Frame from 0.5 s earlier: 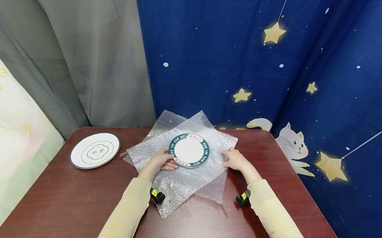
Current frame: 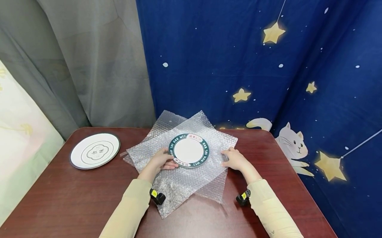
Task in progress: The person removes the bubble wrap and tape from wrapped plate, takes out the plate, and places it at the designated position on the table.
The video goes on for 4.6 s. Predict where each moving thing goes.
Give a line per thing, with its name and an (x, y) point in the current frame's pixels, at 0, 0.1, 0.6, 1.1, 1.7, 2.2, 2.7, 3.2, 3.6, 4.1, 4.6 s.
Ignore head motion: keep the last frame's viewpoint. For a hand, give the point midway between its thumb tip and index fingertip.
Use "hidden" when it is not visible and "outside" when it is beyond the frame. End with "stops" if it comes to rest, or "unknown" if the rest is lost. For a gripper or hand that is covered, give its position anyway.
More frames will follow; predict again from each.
white plate with green lettered rim: (189, 151) (189, 151) (189, 149) (187, 147) (182, 145) (176, 143) (168, 143) (159, 142) (151, 141) (140, 140) (134, 139)
left hand: (170, 154) (169, 154) (169, 153) (166, 151) (160, 150) (154, 149) (146, 150) (137, 151) (130, 151) (121, 151) (115, 151)

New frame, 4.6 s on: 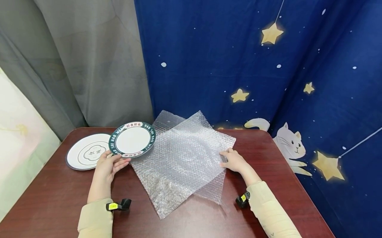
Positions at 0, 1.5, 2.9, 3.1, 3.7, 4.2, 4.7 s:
white plate with green lettered rim: (133, 139) (103, 142) (90, 150) stops
left hand: (113, 151) (86, 156) (73, 165) stops

